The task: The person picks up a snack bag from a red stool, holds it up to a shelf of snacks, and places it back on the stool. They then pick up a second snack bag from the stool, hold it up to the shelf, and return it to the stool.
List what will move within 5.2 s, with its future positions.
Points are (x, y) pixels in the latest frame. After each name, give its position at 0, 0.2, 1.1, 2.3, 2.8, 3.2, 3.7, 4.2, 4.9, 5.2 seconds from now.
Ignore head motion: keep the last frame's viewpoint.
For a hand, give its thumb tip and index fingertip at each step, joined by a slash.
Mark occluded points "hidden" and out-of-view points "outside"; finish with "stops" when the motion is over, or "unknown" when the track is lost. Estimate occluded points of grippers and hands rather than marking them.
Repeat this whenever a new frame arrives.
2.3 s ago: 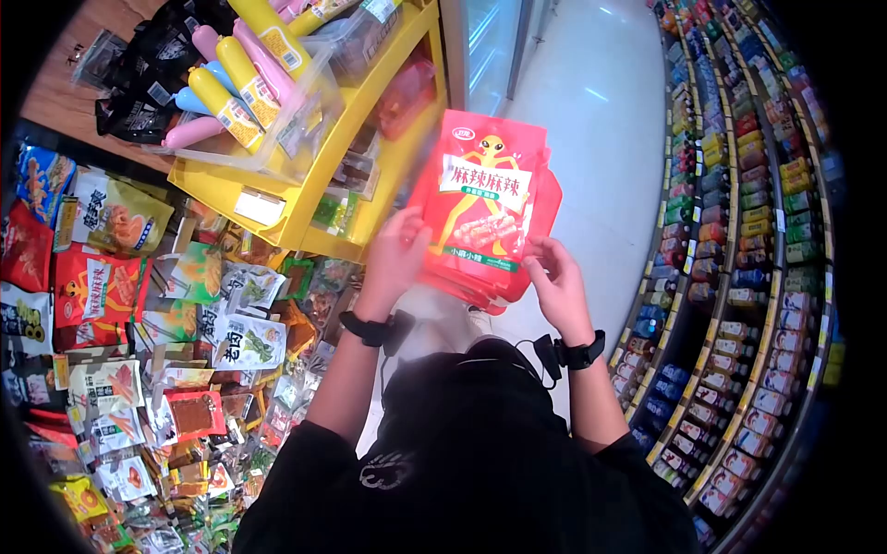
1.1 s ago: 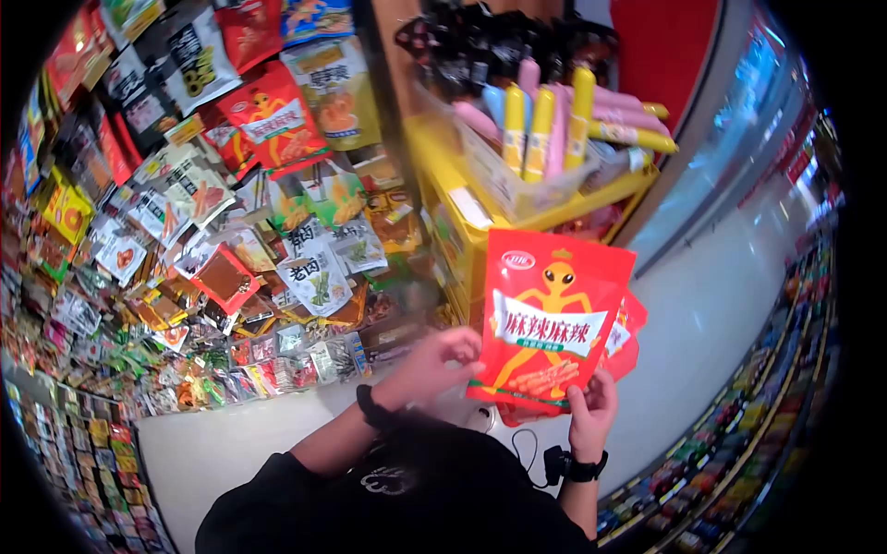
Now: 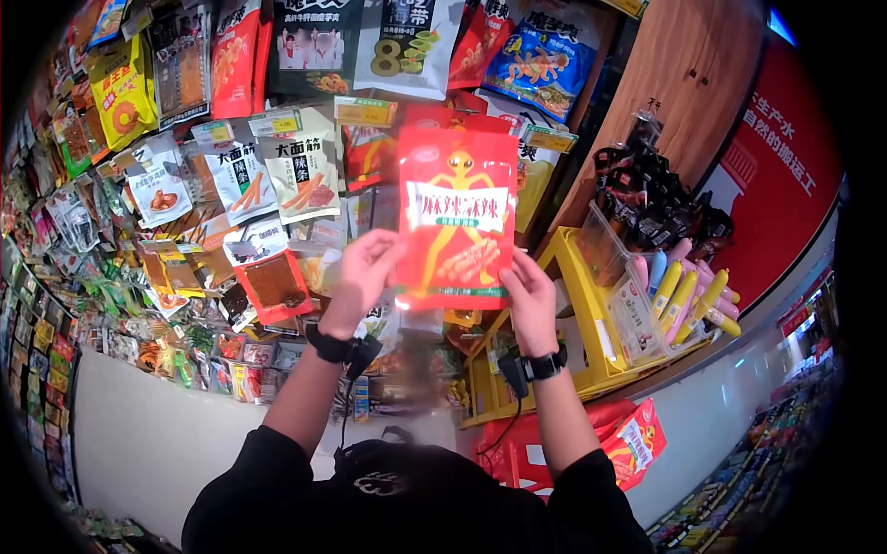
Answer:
red snack bag with green stripe: (456, 216) (454, 196) (450, 173) stops
left hand: (404, 244)/(406, 243) (403, 217)/(403, 216) (394, 228)/(391, 219) outside unknown
right hand: (503, 267)/(505, 243) (499, 241)/(502, 220) (526, 280)/(526, 258) (640, 476)/(637, 464) unknown

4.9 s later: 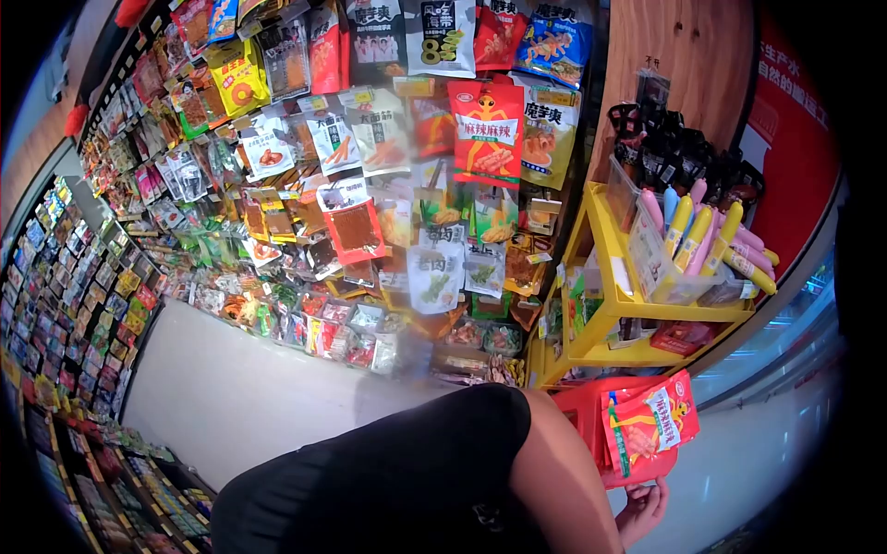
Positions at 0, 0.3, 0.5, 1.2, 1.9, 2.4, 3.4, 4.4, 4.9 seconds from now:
red snack bag with green stripe: (654, 422) (654, 422) (654, 422) (654, 422) (654, 422) (654, 422) (654, 422) (650, 434) (636, 351)
left hand: outside outside outside (703, 501)/(685, 508) (720, 426)/(713, 425) (669, 463)/(664, 462) (612, 531)/(629, 513) (615, 426)/(623, 414) (560, 370)/(577, 352)
right hand: (660, 487)/(660, 474) (657, 487)/(659, 473) (658, 487)/(658, 474) (665, 501)/(673, 485) (590, 465)/(598, 451) (669, 464)/(660, 458) (712, 481)/(698, 469) (642, 478)/(648, 468) (634, 417)/(645, 404)

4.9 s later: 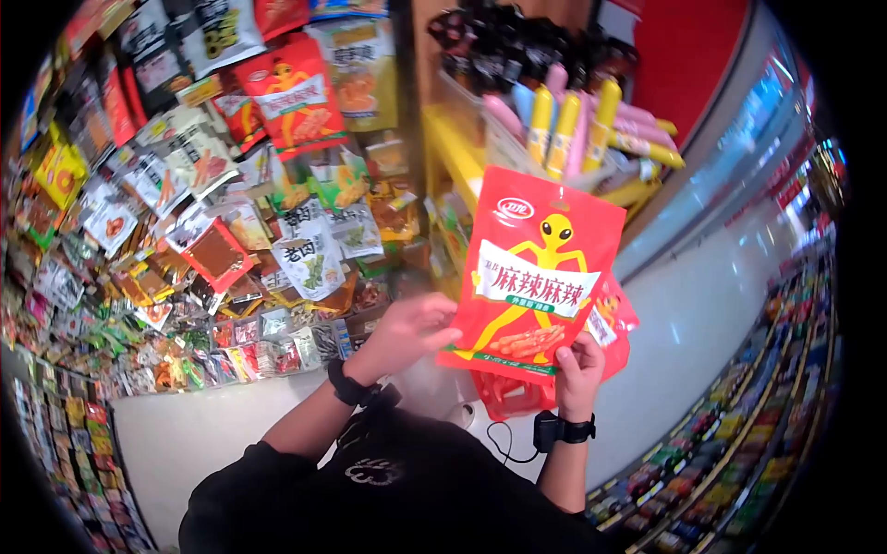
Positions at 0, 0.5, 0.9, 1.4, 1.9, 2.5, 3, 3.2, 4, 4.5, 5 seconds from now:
red snack bag with green stripe: (532, 281) (326, 186) (267, 151) (303, 108) (289, 109) (297, 106) (292, 99) stops
red snack bag with blue stripe: hidden (551, 331) (551, 331) (551, 331) (551, 331) (551, 331) (551, 331) (551, 331) (551, 331) (551, 331) (575, 321)
left hand: (453, 334)/(463, 308) (294, 251)/(291, 229) (243, 203)/(244, 187) (268, 153)/(268, 138) (261, 153)/(259, 142) (274, 170)/(269, 156) (254, 226)/(256, 218) (247, 259)/(251, 255) (400, 328)/(401, 326) (508, 342)/(509, 336) (543, 331)/(545, 310)
right hand: (560, 346)/(567, 329) (392, 219)/(387, 203) (321, 156)/(317, 150) (352, 124)/(349, 114) (338, 143)/(332, 106) (345, 142)/(344, 107) (341, 144)/(339, 141) (335, 147)/(331, 149) (560, 313)/(551, 302) (589, 377)/(595, 365) (580, 390)/(596, 373)

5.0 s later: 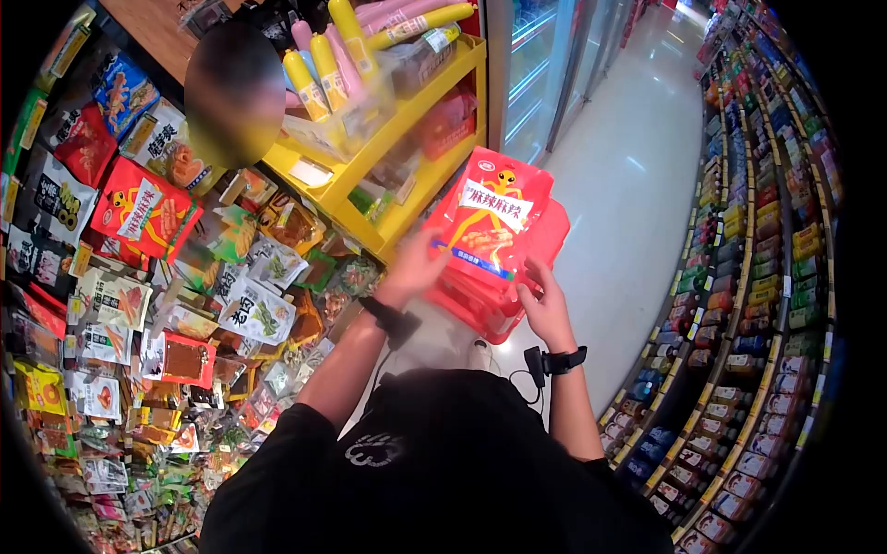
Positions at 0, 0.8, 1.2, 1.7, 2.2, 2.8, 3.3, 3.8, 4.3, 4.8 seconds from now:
red snack bag with blue stripe: (492, 216) (481, 218) (472, 232) (406, 211) (276, 229) (170, 251) (143, 230) (143, 223) (147, 217) (141, 215)
left hand: (449, 249)/(441, 228) (447, 252)/(443, 245) (442, 269)/(439, 263) (374, 282)/(372, 250) (268, 292)/(259, 259) (172, 303)/(169, 287) (143, 279)/(141, 264) (139, 268)/(139, 254) (158, 274)/(159, 263) (196, 301)/(202, 293)
right hand: (520, 282)/(530, 256) (521, 271)/(524, 249) (535, 277)/(537, 259) (508, 275)/(512, 249) (368, 262)/(364, 236) (221, 267)/(209, 246) (184, 249)/(175, 228) (175, 240)/(168, 219) (197, 250)/(189, 227) (220, 297)/(215, 283)

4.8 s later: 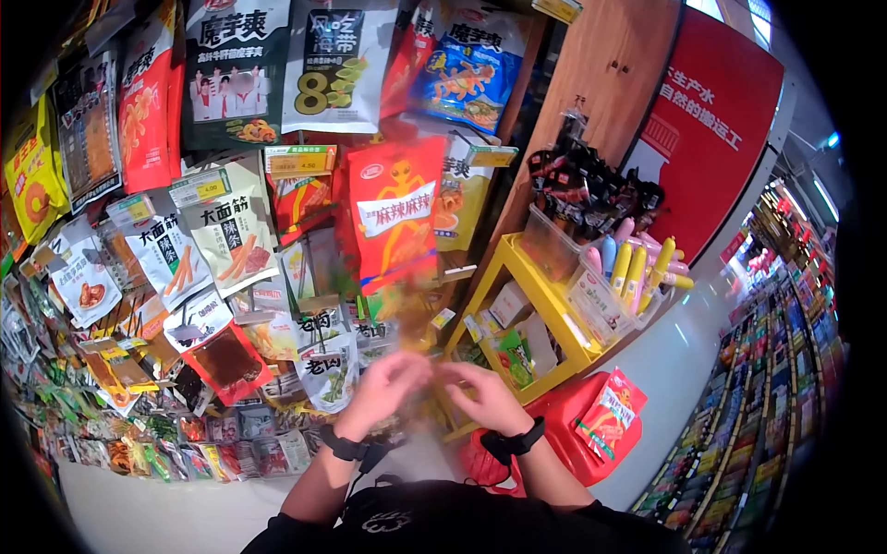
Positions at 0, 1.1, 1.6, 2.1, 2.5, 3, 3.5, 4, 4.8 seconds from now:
left hand: (420, 364)/(427, 361) (487, 463)/(495, 462) (513, 450)/(514, 460) (583, 452)/(574, 461) (617, 439)/(605, 456) (656, 454)/(639, 461) (672, 465)/(647, 471) (695, 497)/(656, 497) (706, 499)/(691, 498)
right hand: (454, 380)/(449, 361) (471, 465)/(458, 429) (500, 465)/(494, 430) (566, 449)/(554, 423) (602, 451)/(599, 421) (625, 459)/(612, 444) (663, 471)/(662, 449) (712, 454)/(680, 465) (718, 464)/(696, 476)

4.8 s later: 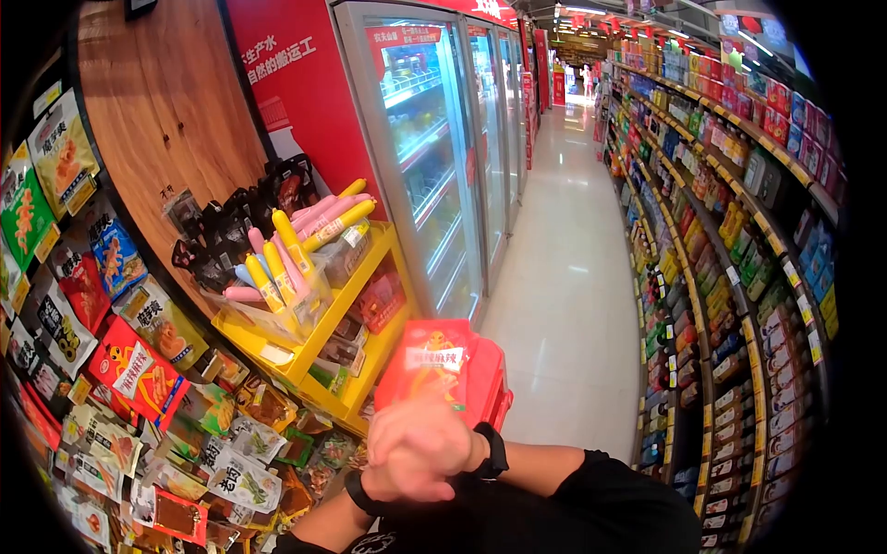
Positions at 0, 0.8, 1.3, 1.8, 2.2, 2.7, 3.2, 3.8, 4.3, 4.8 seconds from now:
left hand: (458, 474)/(459, 466) (402, 416)/(422, 424) (425, 495)/(420, 477) (307, 468)/(397, 469) (356, 419)/(404, 418) (419, 419)/(442, 392) (456, 485)/(472, 437) (474, 449)/(485, 438) (471, 425)/(481, 412) (479, 468)/(496, 395)
right hand: (406, 428)/(388, 455) (387, 480)/(411, 482) (386, 514)/(350, 483) (392, 477)/(400, 457) (433, 443)/(450, 449) (417, 448)/(419, 438) (417, 495)/(383, 466) (421, 464)/(406, 436) (431, 459)/(418, 434) (434, 471)/(417, 462)

